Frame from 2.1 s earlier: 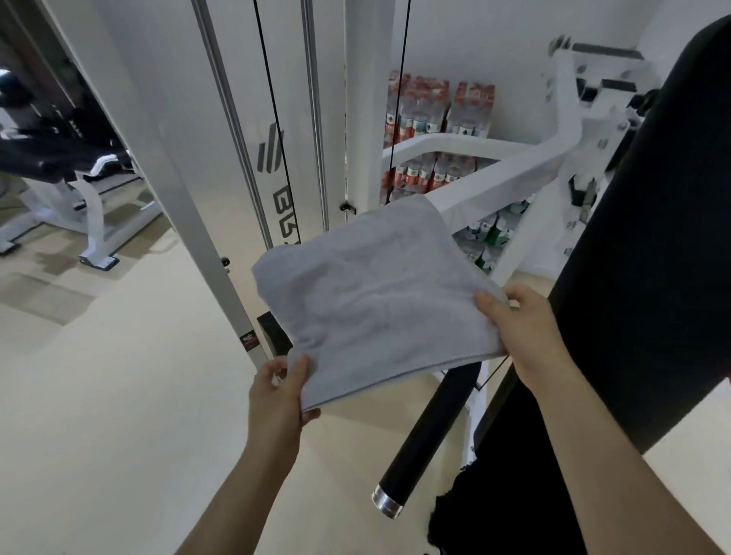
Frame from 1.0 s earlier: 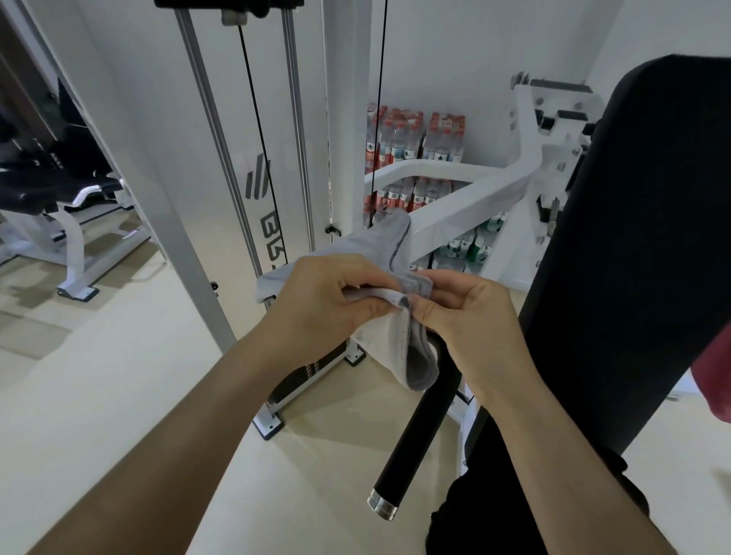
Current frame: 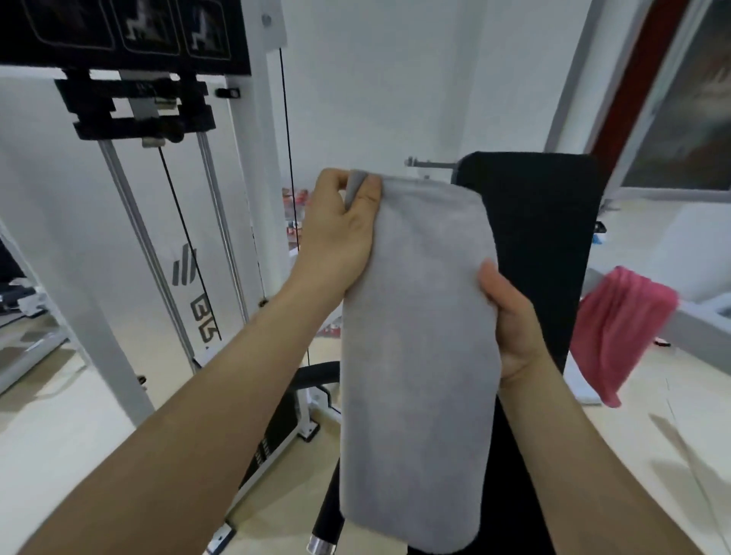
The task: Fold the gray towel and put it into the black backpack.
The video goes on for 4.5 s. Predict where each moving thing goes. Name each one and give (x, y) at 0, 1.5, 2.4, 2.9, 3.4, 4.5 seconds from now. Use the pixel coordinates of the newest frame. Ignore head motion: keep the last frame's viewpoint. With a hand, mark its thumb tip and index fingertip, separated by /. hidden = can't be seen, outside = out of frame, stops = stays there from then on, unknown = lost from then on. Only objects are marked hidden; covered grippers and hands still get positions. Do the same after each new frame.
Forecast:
gray towel: (420, 360) (575, 455) outside outside outside (508, 546)
black Adidas backpack: (488, 552) (488, 552) (488, 552) (488, 552) (488, 552) outside
left hand: (372, 170)/(368, 185) (541, 445)/(585, 393) outside outside (532, 531)/(518, 533) outside
right hand: (481, 257)/(426, 252) (607, 485)/(591, 439) outside (572, 543)/(494, 537) unknown

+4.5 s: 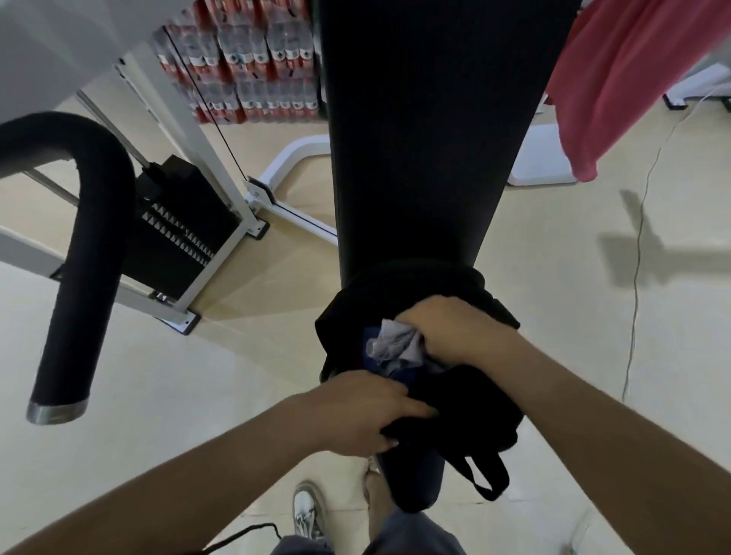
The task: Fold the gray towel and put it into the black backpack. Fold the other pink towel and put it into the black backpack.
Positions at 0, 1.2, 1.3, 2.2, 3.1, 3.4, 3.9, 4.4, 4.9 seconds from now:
pink towel: (623, 69) (623, 69) (623, 69) (681, 21) (607, 67) (559, 16) (355, 224) (318, 282) (427, 274)
black Adidas backpack: (428, 378) (397, 361) (392, 372) hidden hidden (405, 324) stops
left hand: (404, 430)/(444, 397) (360, 289)/(374, 278) (388, 268)/(407, 268) outside outside unknown
right hand: (424, 345)/(409, 339) (459, 324)/(469, 281) (497, 330)/(512, 278) outside outside outside unknown

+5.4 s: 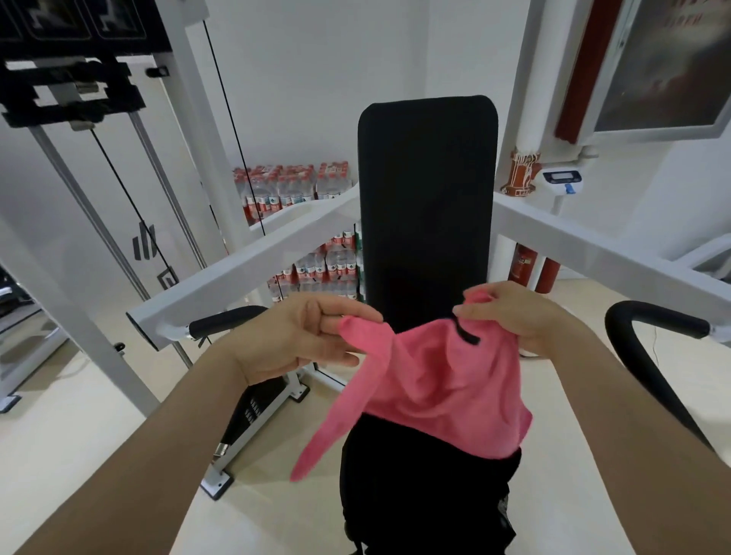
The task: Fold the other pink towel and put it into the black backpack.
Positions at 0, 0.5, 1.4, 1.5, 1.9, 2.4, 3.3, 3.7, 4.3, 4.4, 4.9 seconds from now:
pink towel: (434, 383) (421, 416) (422, 423) (432, 408) (426, 365) (424, 380) (415, 390) (408, 423) (445, 392) (441, 384) (406, 368)
left hand: (353, 355)/(381, 326) (429, 313)/(428, 308) (431, 342)/(414, 322) (409, 382)/(404, 361) (356, 349)/(356, 352) (337, 338)/(319, 352) (367, 343)/(382, 331) (435, 316)/(443, 309) (414, 367)/(407, 351) (401, 372)/(375, 366) (347, 342)/(334, 326)
right hand: (454, 315)/(457, 311) (419, 293)/(407, 306) (426, 287)/(407, 309) (467, 261)/(450, 275) (505, 281)/(492, 287) (511, 283)/(497, 291) (474, 307)/(463, 309) (431, 298)/(406, 315) (445, 298)/(427, 295) (445, 294)/(427, 295) (432, 281)/(423, 276)

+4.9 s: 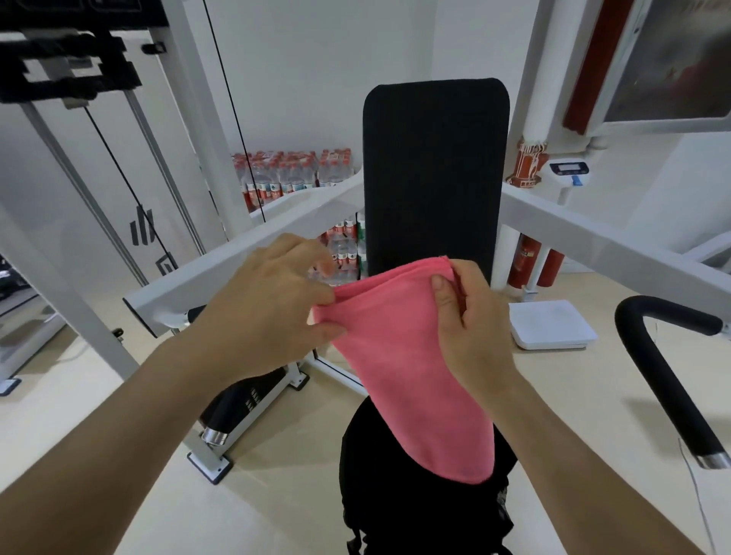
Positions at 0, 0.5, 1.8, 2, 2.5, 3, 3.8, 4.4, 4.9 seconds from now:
pink towel: (411, 360) (274, 391) (327, 369) (365, 358) (411, 356) (431, 340) (428, 323) (455, 338) (473, 339)
black Adidas backpack: (420, 494) (420, 494) (420, 494) (420, 494) (420, 494) (420, 494) (420, 494) (420, 494) (438, 474)
left hand: (350, 333)/(336, 316) (213, 333)/(207, 292) (263, 289)/(272, 295) (281, 307)/(285, 306) (413, 288)/(406, 301) (433, 275)/(424, 283) (405, 301)/(414, 316) (404, 314)/(416, 319) (430, 446)/(437, 427)
right hand: (440, 271)/(430, 265) (280, 301)/(290, 297) (417, 346)/(397, 346) (461, 348)/(447, 344) (419, 294)/(418, 336) (440, 277)/(439, 315) (477, 264)/(455, 291) (472, 343)/(468, 327) (500, 349)/(473, 333)

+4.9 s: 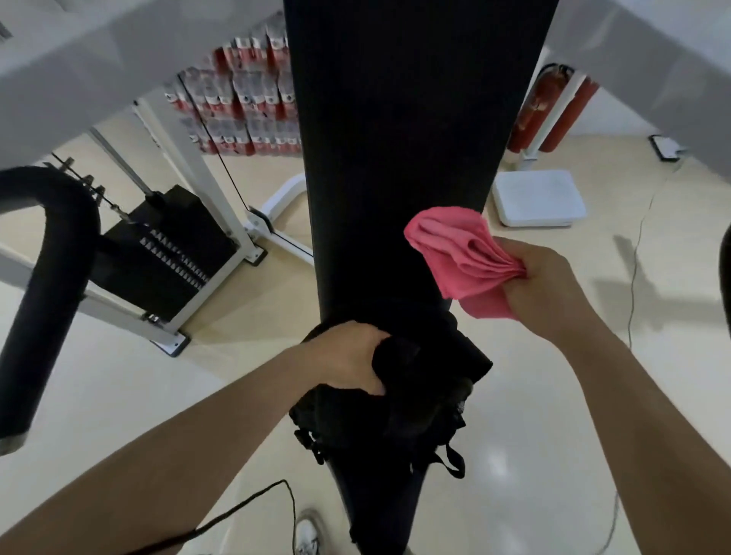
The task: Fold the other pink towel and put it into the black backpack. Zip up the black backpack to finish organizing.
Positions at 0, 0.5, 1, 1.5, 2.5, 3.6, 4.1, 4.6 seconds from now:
pink towel: (463, 257) (377, 403) (367, 393) hidden hidden hidden hidden hidden
black Adidas backpack: (394, 383) (395, 416) (387, 401) (391, 397) (445, 294) (468, 283) (447, 322) (434, 315)
left hand: (382, 392)/(395, 362) (388, 490)/(435, 481) (374, 378)/(380, 368) (374, 331)/(384, 320) (484, 160)/(439, 11) outside (481, 140)/(477, 128) (301, 296)/(317, 301)
right hand: (502, 276)/(466, 250) (394, 393)/(390, 400) (400, 433)/(391, 409) (477, 407)/(442, 390) outside outside/(679, 201) (536, 311)/(535, 322) (555, 232)/(550, 228)

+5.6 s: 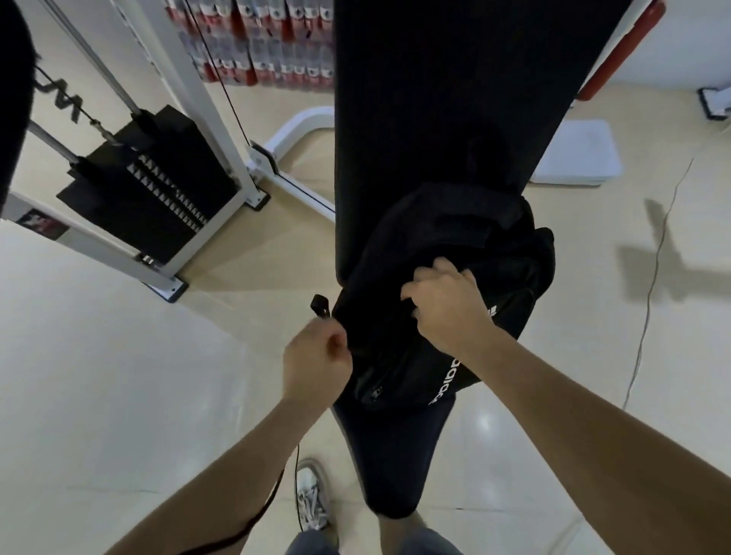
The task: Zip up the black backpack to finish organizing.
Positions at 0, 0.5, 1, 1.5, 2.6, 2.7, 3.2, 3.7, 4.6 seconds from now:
black Adidas backpack: (434, 298) (435, 291) (429, 289) (418, 305) (425, 317) (412, 319) (424, 353) (353, 479) (334, 440)
left hand: (334, 350)/(347, 344) (359, 358)/(356, 362) (357, 345)/(351, 353) (324, 345)/(323, 348) (318, 358)/(323, 355) (303, 364)/(307, 362) (432, 315)/(406, 317) (318, 481)/(253, 472) (284, 443)/(314, 449)
right hand: (418, 308)/(400, 297) (375, 359)/(390, 329) (393, 326)/(409, 343) (377, 357)/(387, 365) (434, 295)/(437, 270) (467, 258)/(474, 233) (443, 302)/(456, 305) (458, 383)/(448, 394) (473, 434)/(482, 409)

